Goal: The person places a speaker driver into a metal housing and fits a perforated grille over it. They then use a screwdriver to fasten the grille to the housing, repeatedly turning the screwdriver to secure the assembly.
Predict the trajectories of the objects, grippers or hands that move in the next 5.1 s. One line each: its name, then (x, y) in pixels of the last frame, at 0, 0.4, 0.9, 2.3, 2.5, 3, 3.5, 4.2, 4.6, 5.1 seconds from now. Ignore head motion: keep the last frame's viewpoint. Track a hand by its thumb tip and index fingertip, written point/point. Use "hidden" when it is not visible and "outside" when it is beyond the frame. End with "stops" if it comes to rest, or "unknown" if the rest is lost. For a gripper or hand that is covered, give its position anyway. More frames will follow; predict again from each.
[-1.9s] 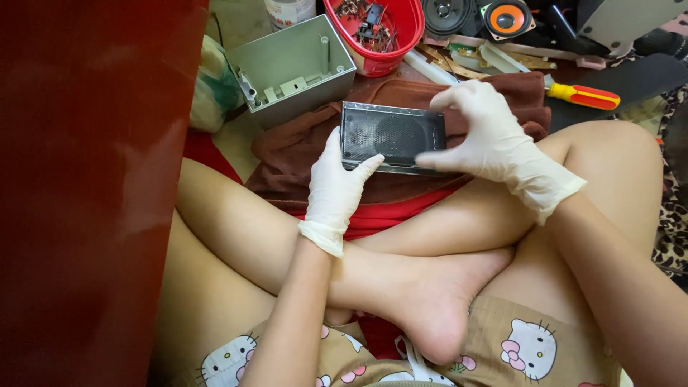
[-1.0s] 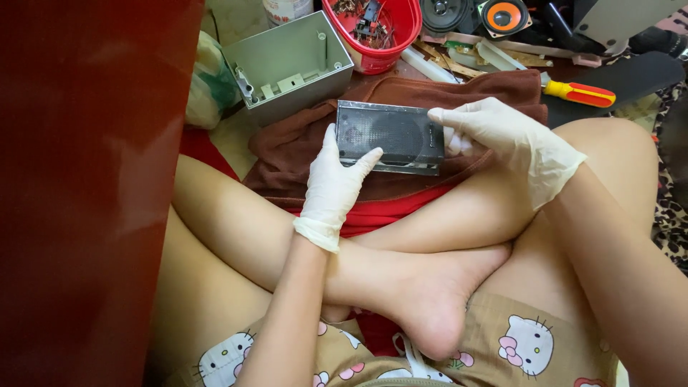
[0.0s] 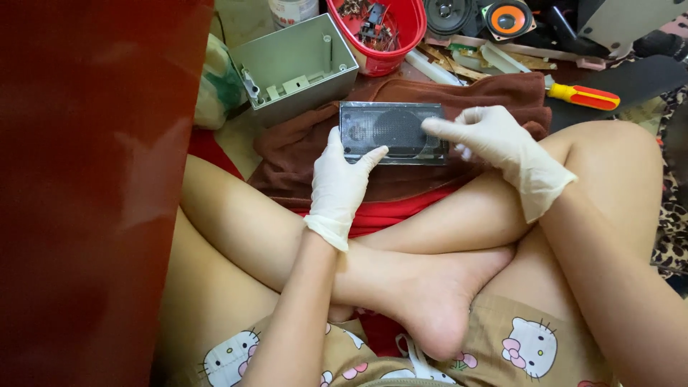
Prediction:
left hand: (394, 143)/(346, 126) (384, 151)/(360, 130) (394, 145)/(349, 123) (358, 117)/(359, 114) (342, 120)/(355, 122) (366, 129)/(350, 119) (366, 120)/(358, 110) (371, 122)/(358, 114) (371, 123)/(359, 115) (375, 127)/(357, 115)
right hand: (428, 125)/(453, 143) (435, 164)/(450, 73) (411, 166)/(396, 107) (421, 160)/(388, 116) (422, 162)/(388, 119) (394, 156)/(382, 110) (365, 164)/(369, 95) (371, 145)/(363, 97) (371, 149)/(367, 99) (371, 151)/(372, 92)

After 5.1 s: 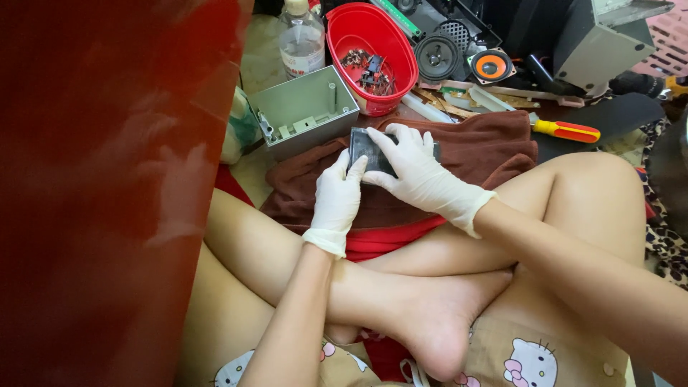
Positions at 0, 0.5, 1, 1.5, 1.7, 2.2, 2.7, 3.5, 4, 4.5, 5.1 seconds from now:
left hand: (369, 156)/(354, 147) (367, 152)/(357, 146) (365, 159)/(354, 147) (363, 151)/(358, 146) (394, 181)/(375, 146) (404, 194)/(370, 154) (385, 164)/(361, 140) (352, 150)/(346, 148) (359, 150)/(348, 147) (360, 155)/(346, 154) (359, 169)/(348, 170)
right hand: (367, 178)/(366, 127) (365, 180)/(373, 131) (364, 191)/(375, 127) (365, 184)/(370, 126) (372, 189)/(377, 125) (369, 205)/(381, 125) (376, 154)/(372, 117) (465, 132)/(452, 149) (414, 158)/(415, 159) (408, 177)/(408, 142) (416, 160)/(411, 148)

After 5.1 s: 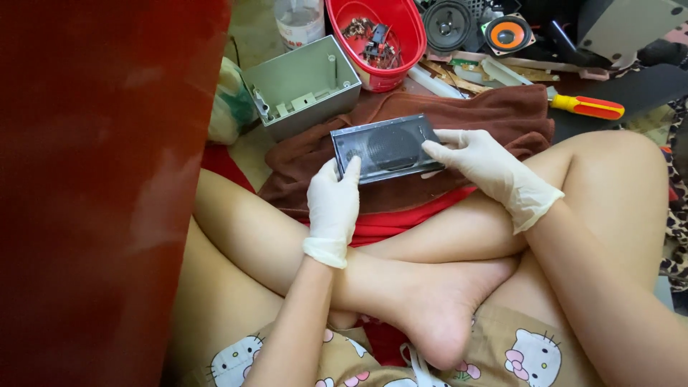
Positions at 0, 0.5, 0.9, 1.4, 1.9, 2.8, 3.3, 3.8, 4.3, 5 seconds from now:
black speaker housing with perforated grille: (388, 148) (386, 157) (386, 156) (386, 157) (386, 157) (391, 157) (386, 155) (391, 157) (392, 157) (392, 164)
left hand: (361, 157)/(351, 157) (412, 177)/(373, 127) (406, 174)/(378, 123) (405, 186)/(381, 124) (398, 183)/(376, 125) (400, 180)/(380, 127) (402, 177)/(377, 127) (402, 178)/(381, 130) (400, 179)/(384, 128) (408, 185)/(391, 132)
right hand: (421, 147)/(417, 133) (416, 159)/(415, 137) (416, 154)/(411, 148) (427, 136)/(420, 150) (443, 114)/(417, 147) (441, 112)/(419, 139) (438, 122)/(419, 141) (428, 137)/(416, 144) (429, 134)/(419, 148) (421, 141)/(423, 156)

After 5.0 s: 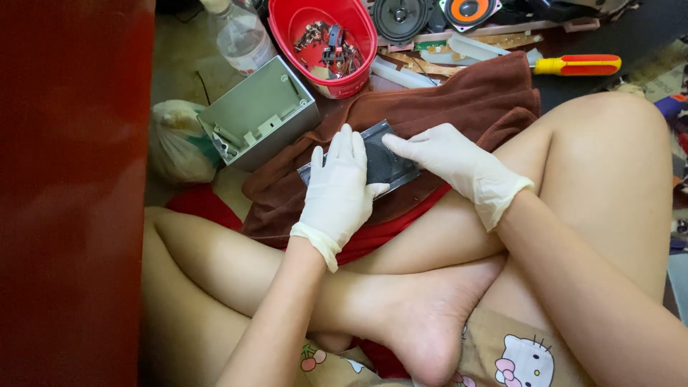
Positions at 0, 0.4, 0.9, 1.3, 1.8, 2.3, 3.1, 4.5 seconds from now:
left hand: (381, 187)/(354, 134) (304, 155)/(278, 137) (333, 175)/(323, 179) (327, 177)/(324, 181) (300, 161)/(310, 183) (313, 166)/(315, 185) (311, 163)/(325, 190) (313, 163)/(321, 182)
right hand: (383, 140)/(396, 152) (376, 145)/(390, 142) (377, 147)/(382, 140) (369, 141)/(373, 129) (367, 117)/(380, 125) (370, 112)/(388, 125) (376, 116)/(393, 134) (381, 171)/(372, 133)

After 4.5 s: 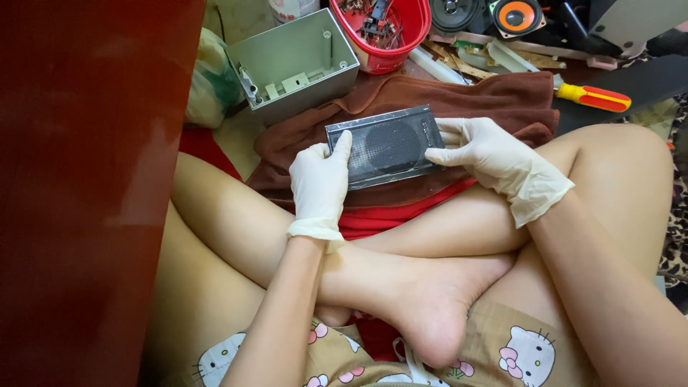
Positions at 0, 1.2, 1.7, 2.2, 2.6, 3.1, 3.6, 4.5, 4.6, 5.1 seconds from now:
black speaker housing with perforated grille: (385, 147) (380, 135) (383, 140) (380, 140) (383, 147) (393, 144) (396, 143) (413, 144) stops
left hand: (350, 136)/(346, 158) (382, 165)/(348, 153) (384, 173)/(347, 153) (382, 178)/(343, 153) (379, 182)/(356, 167) (387, 181)/(353, 153) (394, 178)/(360, 151) (421, 195)/(394, 155) (416, 196)/(395, 156) (387, 178)/(375, 172)
right hand: (421, 159)/(412, 120) (421, 140)/(426, 134) (410, 164)/(420, 124) (431, 128)/(428, 134) (429, 138)/(427, 134) (439, 128)/(436, 134) (445, 126)/(445, 128) (408, 151)/(451, 119) (404, 160)/(454, 117) (369, 184)/(450, 114)

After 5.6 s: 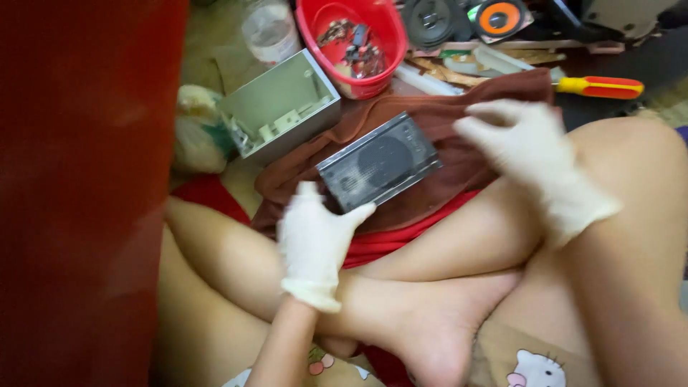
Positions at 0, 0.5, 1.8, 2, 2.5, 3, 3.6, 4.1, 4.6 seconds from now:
screwdriver with red and yellow handle: (570, 85) (565, 83) (500, 67) (513, 65) (500, 152) (505, 206) (489, 214) stops
left hand: (370, 208)/(325, 199) (424, 200)/(373, 114) (400, 182)/(376, 123) (399, 181)/(373, 125) (419, 171)/(374, 117) (415, 174)/(374, 122) (420, 175)/(376, 123) stops
right hand: (464, 129)/(473, 114) (560, 94)/(565, 86) (483, 72)/(491, 67) (479, 71)/(490, 58) (479, 120)/(461, 138) (472, 193)/(485, 225) (465, 202)/(464, 231) (468, 194)/(470, 225) (463, 195)/(466, 227)

